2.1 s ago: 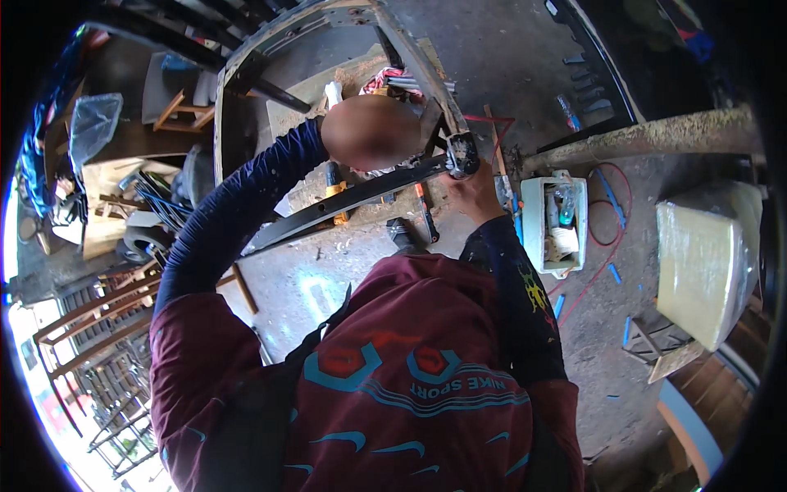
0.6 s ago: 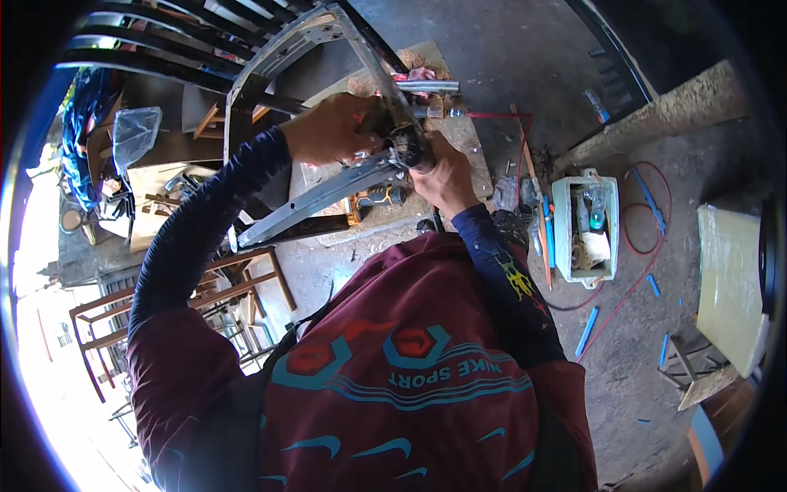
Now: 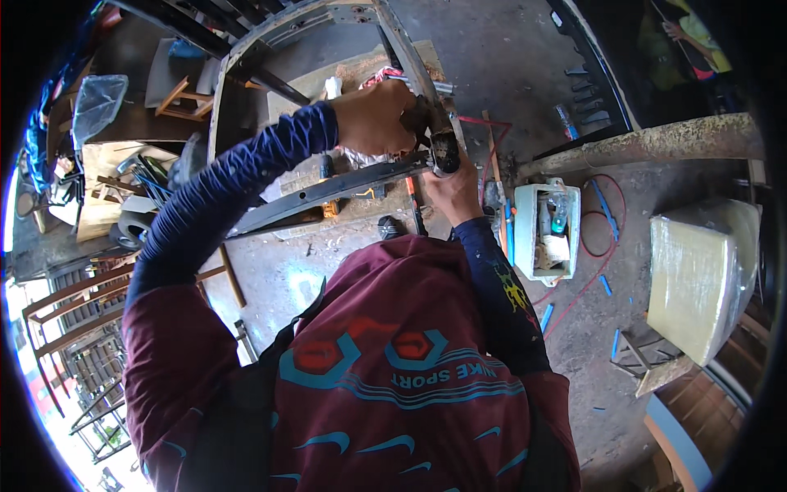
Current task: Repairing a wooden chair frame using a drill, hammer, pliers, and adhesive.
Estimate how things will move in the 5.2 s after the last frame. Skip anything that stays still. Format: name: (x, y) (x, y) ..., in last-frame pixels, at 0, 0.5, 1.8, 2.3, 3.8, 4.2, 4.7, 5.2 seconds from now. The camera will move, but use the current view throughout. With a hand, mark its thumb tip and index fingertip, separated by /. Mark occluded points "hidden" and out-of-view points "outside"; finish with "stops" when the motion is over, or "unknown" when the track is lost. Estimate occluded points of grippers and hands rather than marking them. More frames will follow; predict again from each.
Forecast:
small dark wooden corner block: (417, 118) (410, 125) (440, 136) (433, 135) (408, 126) (405, 131) (394, 129) (400, 109)
left hand: (412, 139)/(411, 124) (405, 150)/(400, 135) (433, 150)/(451, 165) (429, 146)/(442, 164) (406, 150)/(404, 131) (403, 151)/(401, 106) (393, 150)/(391, 123) (406, 126)/(381, 128)
right hand: (426, 163)/(437, 150) (433, 176)/(441, 146) (427, 139)/(447, 159) (424, 132)/(446, 157) (424, 178)/(445, 105) (412, 186)/(443, 103) (408, 177)/(439, 104) (404, 186)/(414, 126)

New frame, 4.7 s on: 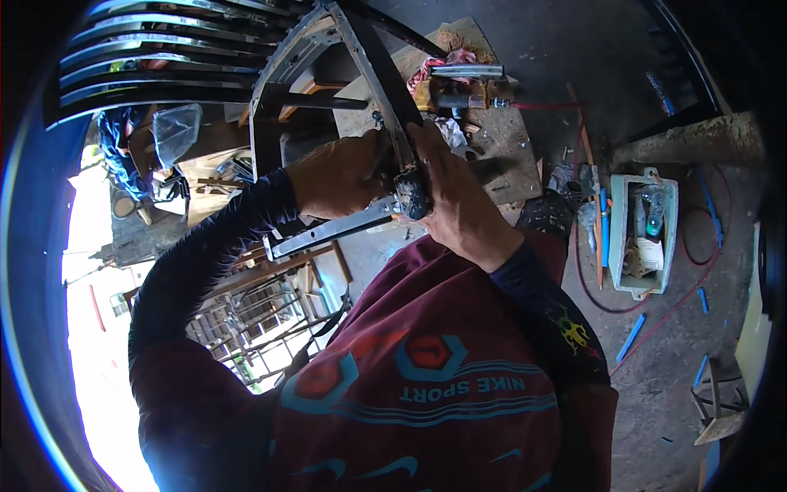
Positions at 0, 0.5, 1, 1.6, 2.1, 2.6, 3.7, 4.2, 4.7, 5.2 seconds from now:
small dark wooden corner block: (385, 160) (368, 148) (377, 149) (388, 126) (392, 124) (376, 121) (378, 180) (474, 324) (411, 312) (381, 346)
left hand: (382, 185)/(383, 153) (363, 174)/(360, 168) (371, 166)/(375, 138) (374, 124)/(390, 122) (396, 138)/(397, 110) (367, 101)/(384, 101) (314, 188)/(337, 172) (426, 318)/(460, 306) (405, 316)/(419, 319) (380, 352)/(382, 355)
right hand: (408, 209)/(416, 128) (409, 215)/(408, 151) (405, 217)/(410, 137) (409, 216)/(415, 144) (416, 212)/(422, 140) (407, 217)/(425, 135) (442, 227)/(454, 173) (496, 337)/(503, 302) (474, 248)/(479, 239) (418, 158)/(417, 149)

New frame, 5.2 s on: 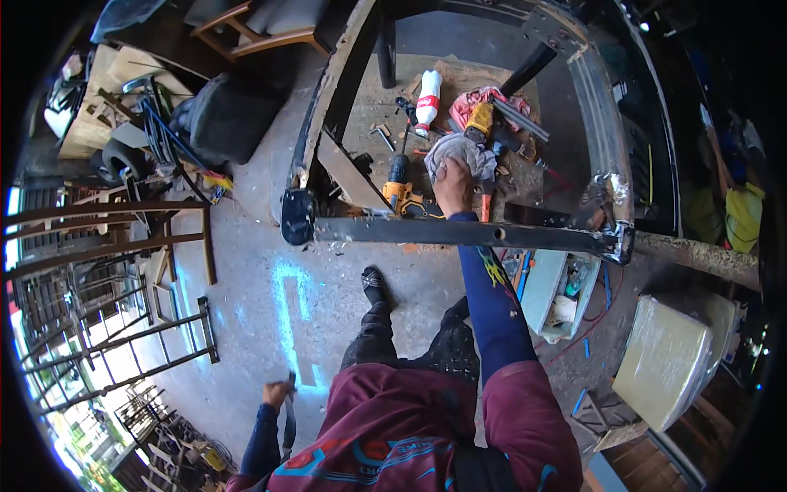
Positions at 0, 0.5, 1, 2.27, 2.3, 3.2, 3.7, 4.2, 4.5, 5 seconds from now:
small dark wooden corner block: (291, 381) (285, 344) (291, 334) (380, 286) (380, 289) (388, 320) (351, 312) (350, 305) (325, 335) (370, 290)
pliers with orange and black handles: hidden hidden (472, 176) (410, 388) (413, 375) (394, 357) (418, 357) (477, 171) (470, 186) (458, 211)
left hand: (292, 389)/(293, 393) (285, 356)/(285, 360) (290, 337)/(288, 344) (369, 303)/(369, 298) (369, 306)/(369, 300) (395, 342)/(379, 327) (347, 335)/(353, 320) (361, 319)/(364, 310) (341, 344)/(339, 335) (375, 304)/(374, 300)
right hand: (440, 171)/(444, 162) (432, 131)/(435, 127) (453, 190)/(458, 181) (417, 344)/(410, 318) (417, 334)/(419, 305) (417, 313)/(427, 299) (416, 350)/(425, 346) (445, 170)/(462, 164) (453, 160)/(473, 159) (476, 218)/(492, 213)

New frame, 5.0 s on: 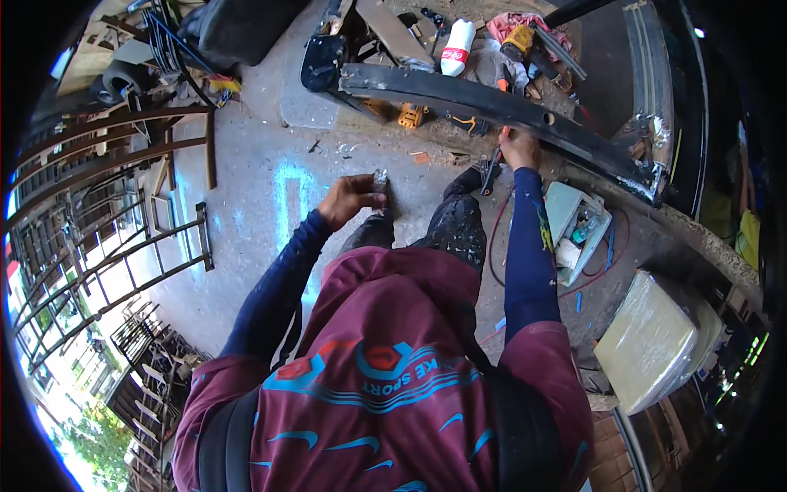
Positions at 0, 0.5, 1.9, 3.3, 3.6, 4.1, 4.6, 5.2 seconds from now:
small dark wooden corner block: (380, 183) (422, 167) (487, 159) (485, 162) (479, 176) (341, 226) (368, 204) (474, 187)
Coca-Cola bottle of white glue: (457, 48) (457, 48) (457, 48) (457, 48) (457, 48) (457, 44) (485, 181) (729, 235)
claw hammer with orange and black handle: (503, 138) (523, 155) (544, 170) (518, 181) (535, 159) (524, 141) (512, 124) (512, 124)
left hand: (385, 199)/(384, 196) (422, 178)/(423, 167) (488, 167)/(479, 164) (485, 172)/(476, 170) (477, 183)/(468, 178) (339, 235)/(342, 236) (355, 212)/(360, 208) (465, 193)/(467, 185)
right hand: (498, 135)/(515, 135) (510, 181)/(513, 182) (528, 195)/(533, 202) (524, 200)/(529, 207) (528, 183)/(532, 184) (446, 52)/(461, 56) (482, 185)/(490, 163) (748, 252)/(757, 242)

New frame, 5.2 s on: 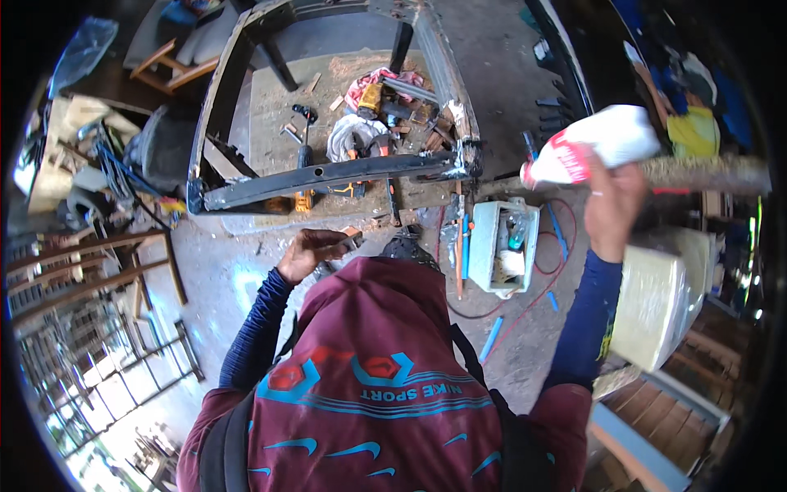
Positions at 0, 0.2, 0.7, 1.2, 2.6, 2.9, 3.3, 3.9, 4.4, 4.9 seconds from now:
small dark wooden corner block: (350, 241) (356, 233) (296, 244) (294, 245) (292, 234) (289, 231) (286, 232) (282, 232) stops
Coca-Cola bottle of white glue: (590, 145) (598, 67) (498, 74) (488, 89) (471, 85) (471, 83) (463, 85) (468, 69) (461, 62) (467, 60)
left hand: (342, 248)/(347, 241) (346, 244)/(349, 236) (289, 251)/(295, 250) (287, 246)/(296, 246) (283, 236)/(290, 237) (282, 234)/(289, 234) (278, 236)/(285, 237) (275, 233)/(283, 234) (273, 233)/(281, 234) (270, 238)/(277, 238)
right hand: (617, 141)/(628, 123) (615, 87)/(618, 60) (538, 89)/(548, 68) (526, 84)/(554, 69) (518, 87)/(547, 69) (518, 84)/(547, 69) (510, 85)/(538, 69) (505, 69)/(531, 60) (493, 64)/(518, 55) (496, 65)/(525, 56)

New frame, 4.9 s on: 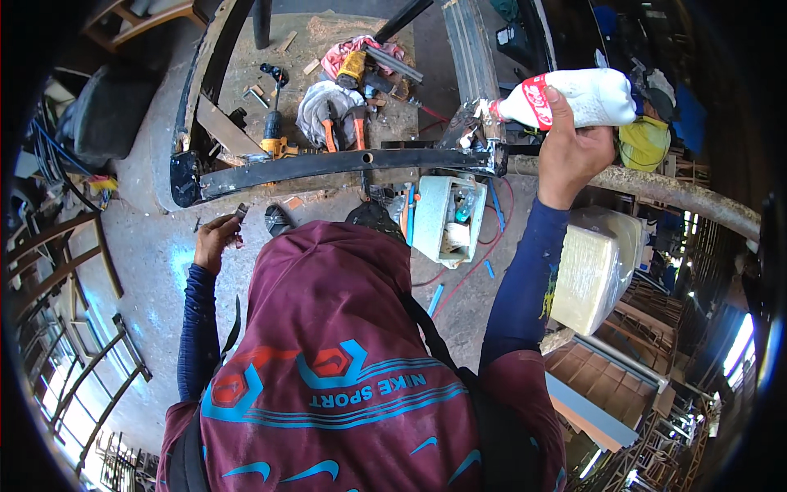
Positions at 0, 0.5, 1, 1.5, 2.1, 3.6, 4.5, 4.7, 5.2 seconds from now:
small dark wooden corner block: (241, 214) (238, 214) (282, 219) (416, 227) (518, 268) (554, 268) (339, 300) (354, 289) (362, 252)
Coca-Cola bottle of white glue: (566, 100) (569, 138) (525, 120) (564, 225) (608, 300) (610, 332) (455, 244) (495, 226) (485, 240)
left hand: (234, 219)/(240, 218) (232, 218)/(237, 219) (269, 225)/(274, 222) (414, 212)/(433, 219) (516, 268)/(519, 266) (547, 274)/(554, 263) (338, 307)/(338, 302) (358, 303)/(356, 282) (351, 272)/(358, 244)
right hand: (553, 91)/(573, 88) (564, 126)/(570, 124) (524, 118)/(515, 108) (578, 226)/(575, 208) (596, 268)/(604, 253) (597, 311)/(605, 298) (452, 249)/(447, 253) (487, 215)/(492, 206) (504, 126)/(484, 98)

